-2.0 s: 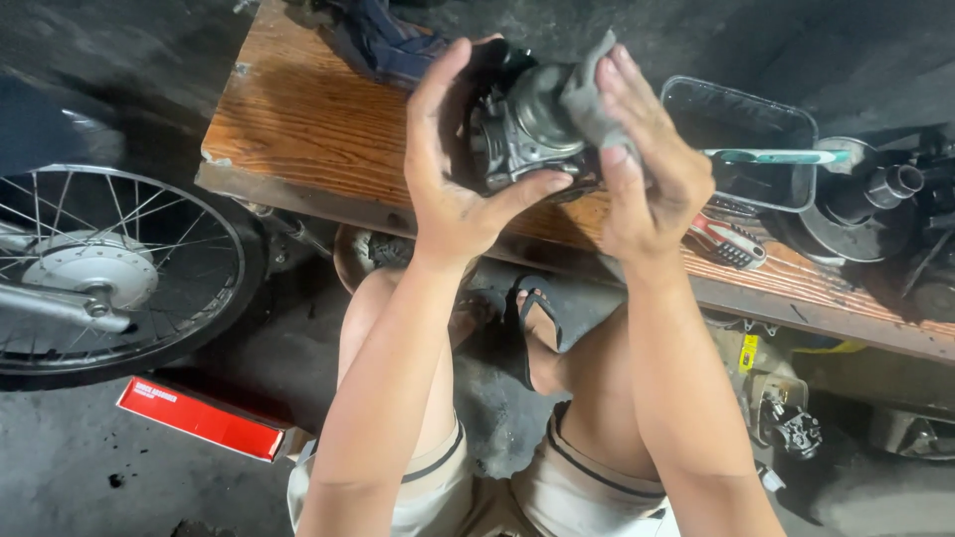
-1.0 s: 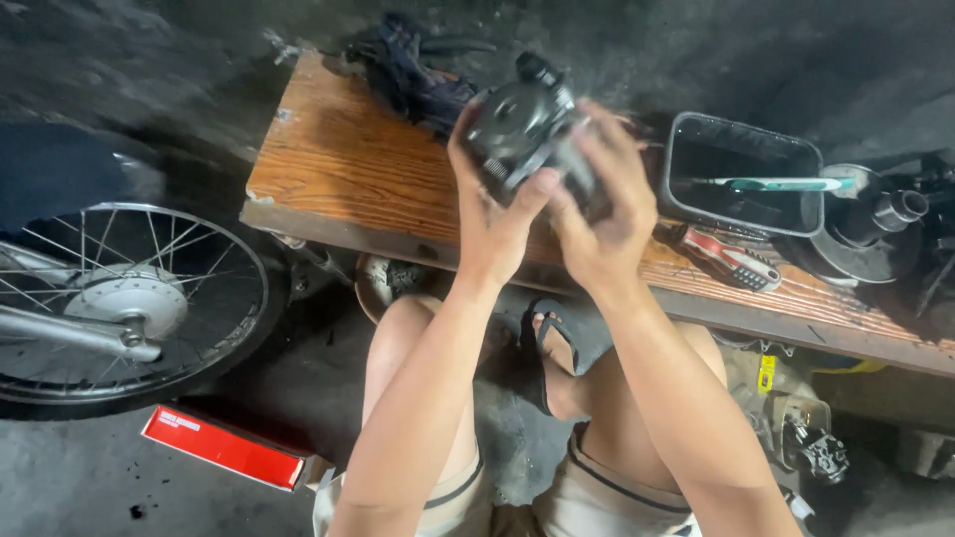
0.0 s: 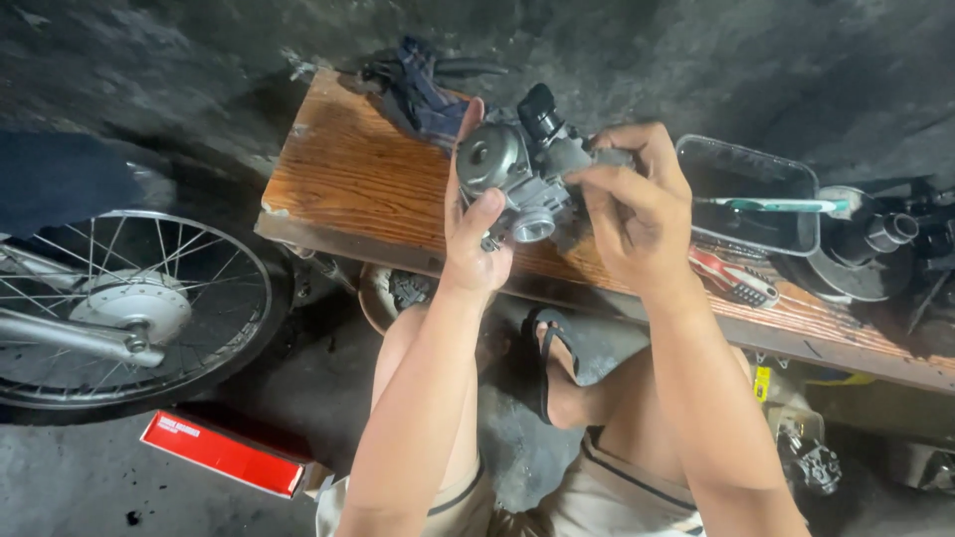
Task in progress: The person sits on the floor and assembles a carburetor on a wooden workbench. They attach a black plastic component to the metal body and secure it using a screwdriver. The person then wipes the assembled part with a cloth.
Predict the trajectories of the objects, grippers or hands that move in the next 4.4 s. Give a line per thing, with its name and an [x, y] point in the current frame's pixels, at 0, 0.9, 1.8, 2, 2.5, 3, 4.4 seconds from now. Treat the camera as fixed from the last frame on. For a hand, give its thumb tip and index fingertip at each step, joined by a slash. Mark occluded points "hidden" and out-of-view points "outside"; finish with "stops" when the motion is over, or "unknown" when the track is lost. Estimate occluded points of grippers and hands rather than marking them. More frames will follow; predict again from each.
metal carburetor: [519, 172] [508, 170] [529, 171] [531, 171] [534, 163] [534, 157] [531, 170]
grey cloth: [585, 160] [569, 162] [623, 200] [611, 207] [598, 218] [610, 185] [581, 163]
left hand: [500, 202]/[477, 108] [465, 188]/[495, 110] [532, 203]/[499, 115] [543, 217]/[504, 117] [558, 217]/[499, 116] [561, 206]/[495, 110] [547, 220]/[509, 116]
right hand: [587, 185]/[569, 178] [554, 227]/[567, 194] [643, 195]/[655, 169] [579, 203]/[588, 181] [571, 223]/[582, 201] [595, 178]/[603, 162] [565, 145]/[563, 119]

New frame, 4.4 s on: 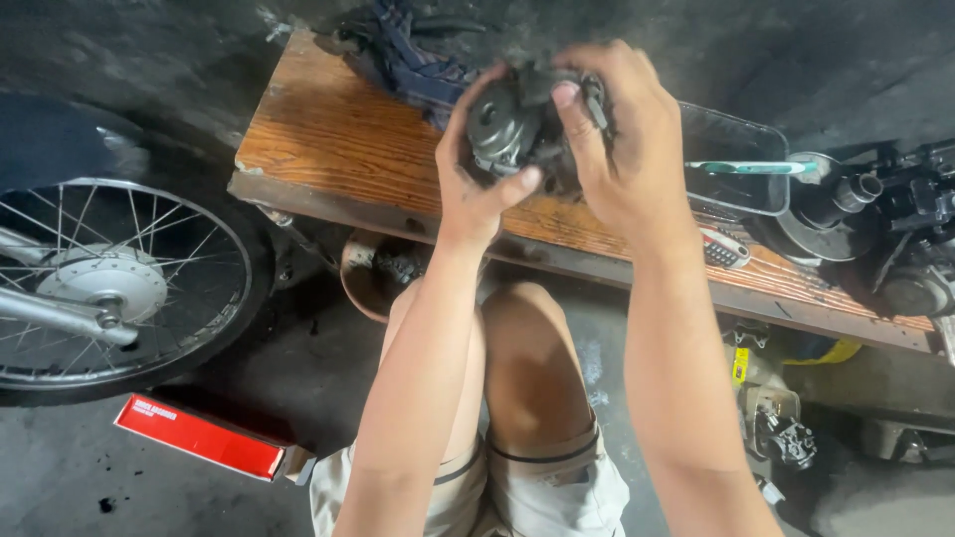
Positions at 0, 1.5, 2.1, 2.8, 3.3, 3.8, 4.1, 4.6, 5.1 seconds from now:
metal carburetor: [522, 127] [487, 123] [503, 133] [491, 123] [500, 133] [479, 126] [461, 128] [474, 142] [491, 148]
grey cloth: [575, 112] [538, 180] [585, 149] [538, 182] [580, 178] [605, 187] [563, 234] [536, 162] [543, 156]
left hand: [540, 178]/[498, 72] [491, 139]/[461, 112] [470, 158]/[459, 100] [447, 149]/[486, 102] [475, 183]/[472, 97] [464, 169]/[440, 73] [377, 150]/[417, 82] [466, 174]/[464, 81] [504, 192]/[481, 92]
right hand: [558, 93]/[556, 66] [535, 181]/[514, 164] [580, 182]/[612, 171] [530, 209]/[542, 170] [589, 132]/[584, 128] [637, 102]/[615, 116] [550, 184]/[545, 199] [530, 189]/[531, 153] [542, 137]/[550, 126]

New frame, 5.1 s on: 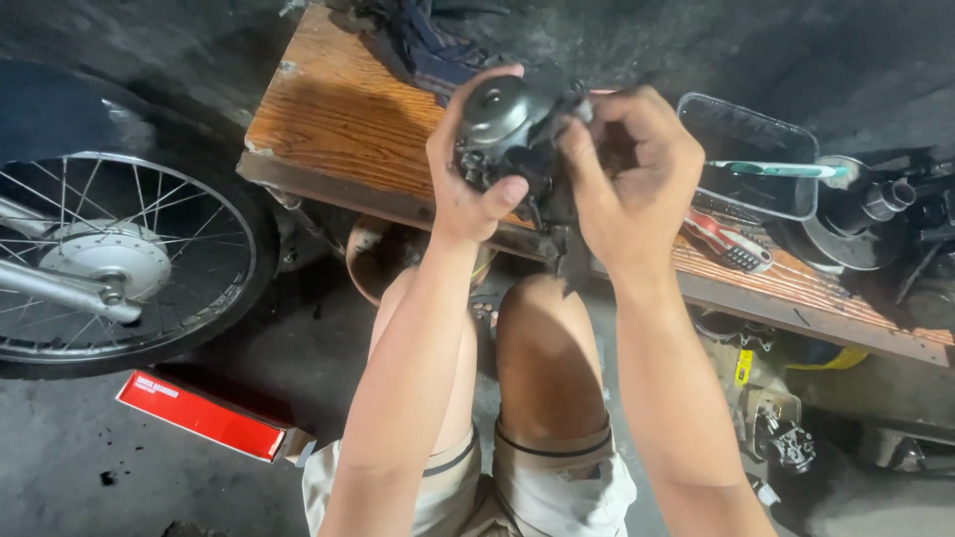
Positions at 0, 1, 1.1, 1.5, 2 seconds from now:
grey cloth: [570, 149] [601, 148] [584, 172] [600, 209] [615, 166]
left hand: [527, 185]/[507, 76] [505, 183]/[503, 72] [508, 187]/[504, 73] [539, 211]/[530, 93] [501, 182]/[504, 74]
right hand: [571, 128]/[580, 117] [610, 150]/[621, 151] [574, 182]/[563, 151] [584, 193]/[571, 187] [635, 157]/[618, 146]

